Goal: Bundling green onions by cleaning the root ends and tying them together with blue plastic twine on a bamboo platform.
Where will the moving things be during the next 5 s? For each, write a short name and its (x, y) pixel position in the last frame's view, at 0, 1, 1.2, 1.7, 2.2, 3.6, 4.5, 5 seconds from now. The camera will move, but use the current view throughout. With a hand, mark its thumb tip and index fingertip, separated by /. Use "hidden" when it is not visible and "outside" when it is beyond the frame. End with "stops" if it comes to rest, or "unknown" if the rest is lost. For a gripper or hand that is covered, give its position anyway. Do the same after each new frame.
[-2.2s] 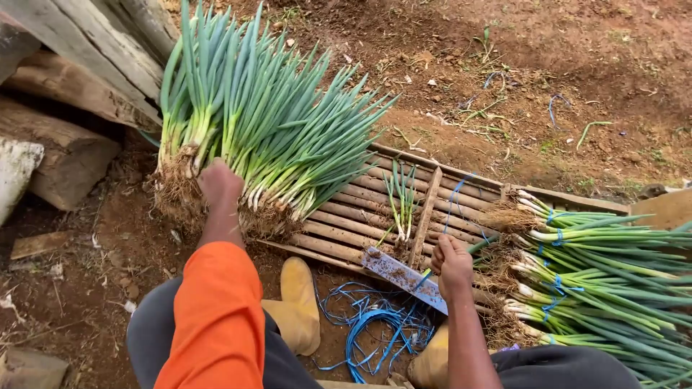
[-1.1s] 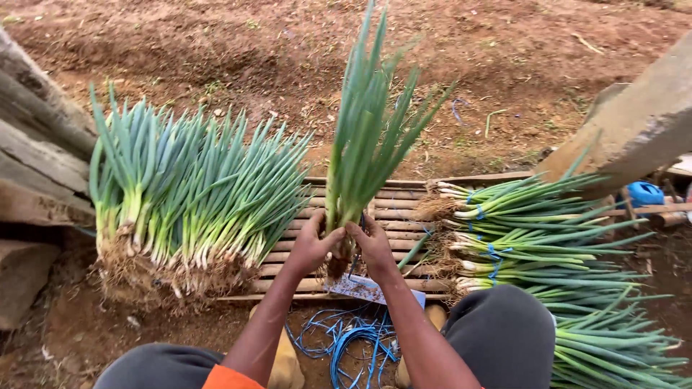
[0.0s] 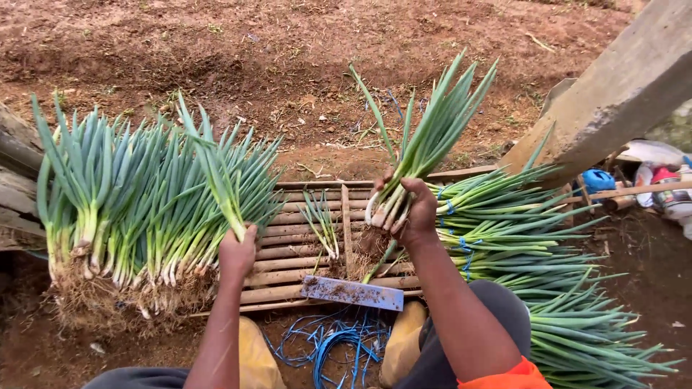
bunch of green onions: (419, 157) (369, 171) (354, 181) (291, 179) (259, 166) (295, 115) (287, 105) (306, 109)
single green onion: (222, 189) (292, 240) (287, 276) stops
left hand: (263, 229)/(254, 233) (305, 238)/(303, 237) (363, 262)/(337, 236) (290, 229)/(300, 231) (282, 218)/(297, 212) (321, 176)/(317, 183) (327, 179)/(320, 174) (320, 175)/(309, 171)
right hand: (404, 179)/(390, 174) (346, 186)/(351, 199) (331, 195)/(341, 212) (344, 273)/(349, 273) (330, 261)/(332, 251) (334, 185)/(333, 176) (329, 185)/(328, 174) (335, 172)/(331, 178)

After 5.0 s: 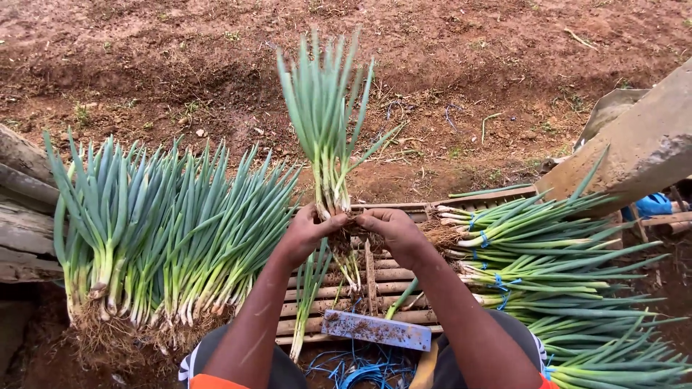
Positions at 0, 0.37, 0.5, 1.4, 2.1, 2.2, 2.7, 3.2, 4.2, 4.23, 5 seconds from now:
bunch of green onions: (327, 146) (302, 151) (307, 146) (296, 148) (291, 151) (295, 156) (302, 163) (311, 159) (291, 153) (293, 149) (269, 178)
left hand: (342, 224)/(330, 211) (334, 206)/(330, 206) (331, 209)/(326, 204) (338, 200)/(316, 203) (341, 185)/(308, 199) (333, 192)/(308, 204) (337, 198)/(309, 208) (354, 205)/(332, 205) (352, 197)/(308, 175) (347, 197)/(304, 177) (334, 205)/(323, 204)
right hand: (358, 215)/(354, 221) (345, 228)/(343, 218) (362, 212)/(358, 217) (357, 215)/(355, 214) (345, 229)/(344, 204) (340, 241)/(339, 208) (340, 241)/(337, 216) (356, 224)/(353, 221) (349, 219)/(346, 211) (354, 217)/(350, 209) (337, 242)/(345, 216)

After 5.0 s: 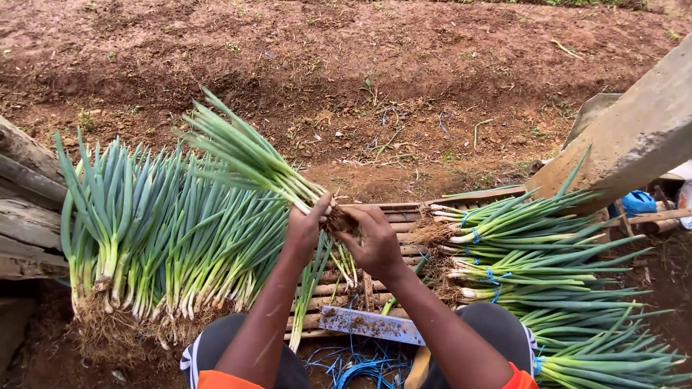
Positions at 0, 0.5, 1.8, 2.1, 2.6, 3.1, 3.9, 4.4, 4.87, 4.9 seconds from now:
bunch of green onions: (272, 173) (296, 159) (293, 153) (280, 155) (276, 163) (285, 155) (286, 159) (291, 162) (280, 164) (280, 163)
left hand: (333, 199)/(322, 200) (343, 188)/(315, 191) (337, 200)/(311, 199) (327, 198)/(301, 202) (330, 174)/(317, 201) (323, 191)/(329, 210) (346, 210)/(328, 200) (346, 212)/(339, 211) (338, 206)/(327, 202) (339, 206)/(327, 203)
right hand: (336, 234)/(343, 210) (349, 224)/(346, 206) (359, 217)/(355, 215) (347, 228)/(344, 227) (339, 235)/(351, 218) (347, 239)/(346, 223) (353, 220)/(355, 207) (374, 208)/(366, 212) (352, 221)/(354, 212) (353, 222)/(355, 214)

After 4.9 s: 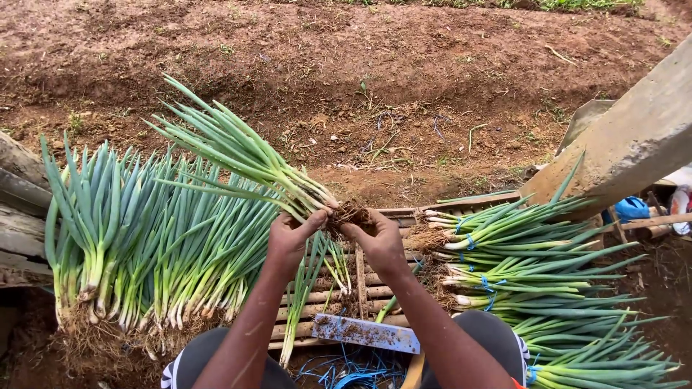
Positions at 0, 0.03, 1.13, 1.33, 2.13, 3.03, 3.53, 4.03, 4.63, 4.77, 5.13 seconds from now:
bunch of green onions: (270, 171) (270, 170) (270, 179) (272, 170) (251, 186) (269, 157) (263, 164) (302, 191) (302, 186) (298, 186) (295, 182)
left hand: (330, 213)/(319, 209) (330, 213)/(318, 209) (322, 213)/(307, 218) (319, 212)/(306, 215) (343, 222)/(319, 207) (345, 228)/(324, 207) (301, 222)/(288, 214) (329, 219)/(322, 225) (330, 217)/(317, 225) (324, 216)/(313, 226) (324, 212)/(317, 225)
right hand: (345, 228)/(346, 219) (345, 229)/(347, 221) (337, 242)/(351, 211) (339, 234)/(347, 219) (357, 236)/(364, 217) (348, 228)/(343, 233) (366, 232)/(360, 225) (343, 242)/(345, 231) (351, 229)/(349, 220) (367, 219)/(365, 214) (342, 238)/(343, 229)

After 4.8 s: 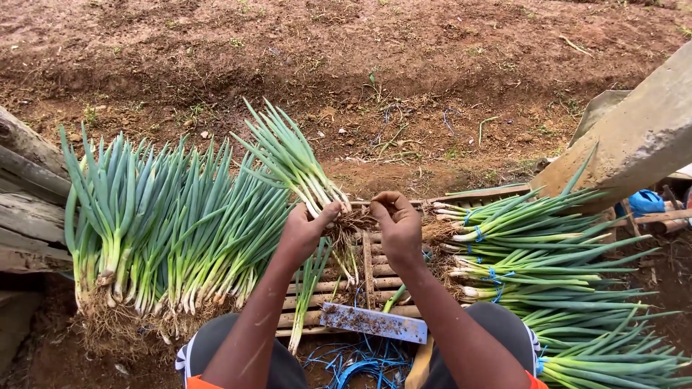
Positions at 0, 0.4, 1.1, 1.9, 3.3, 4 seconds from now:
bunch of green onions: (305, 175) (303, 171) (289, 158) (365, 158) (423, 182) (425, 196)
left hand: (331, 205)/(319, 215) (331, 200)/(323, 213) (313, 198)/(310, 203) (366, 235)/(353, 218) (375, 236)/(367, 216) (381, 257)/(374, 220)
right hand: (373, 208)/(371, 203) (348, 226)/(349, 217) (361, 224)/(358, 230) (346, 208)/(342, 212) (386, 193)/(403, 203) (393, 195)/(393, 198)

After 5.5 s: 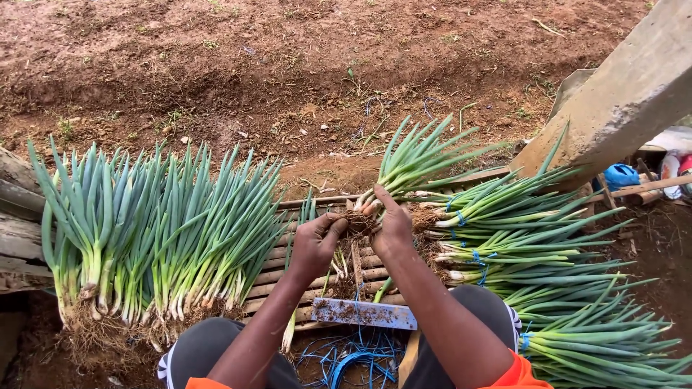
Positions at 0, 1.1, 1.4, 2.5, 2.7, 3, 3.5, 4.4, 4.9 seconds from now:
bunch of green onions: (400, 178) (410, 170) (418, 166) (401, 162) (406, 167) (407, 168) (400, 186) (419, 184) (354, 196)
left hand: (346, 222)/(352, 227) (337, 219)/(343, 223) (336, 226)/(344, 228) (349, 233)/(349, 221) (362, 247)/(353, 224) (363, 245)/(356, 242) (355, 255)/(346, 242) (349, 236)/(352, 220) (316, 202)/(313, 205)
right hand: (377, 192)/(394, 205) (376, 189)/(385, 189) (377, 188)/(387, 192) (360, 187)/(381, 177) (363, 175)/(388, 185) (363, 191)/(375, 190) (377, 189)/(382, 189) (403, 179)/(399, 190) (365, 183)/(341, 203)

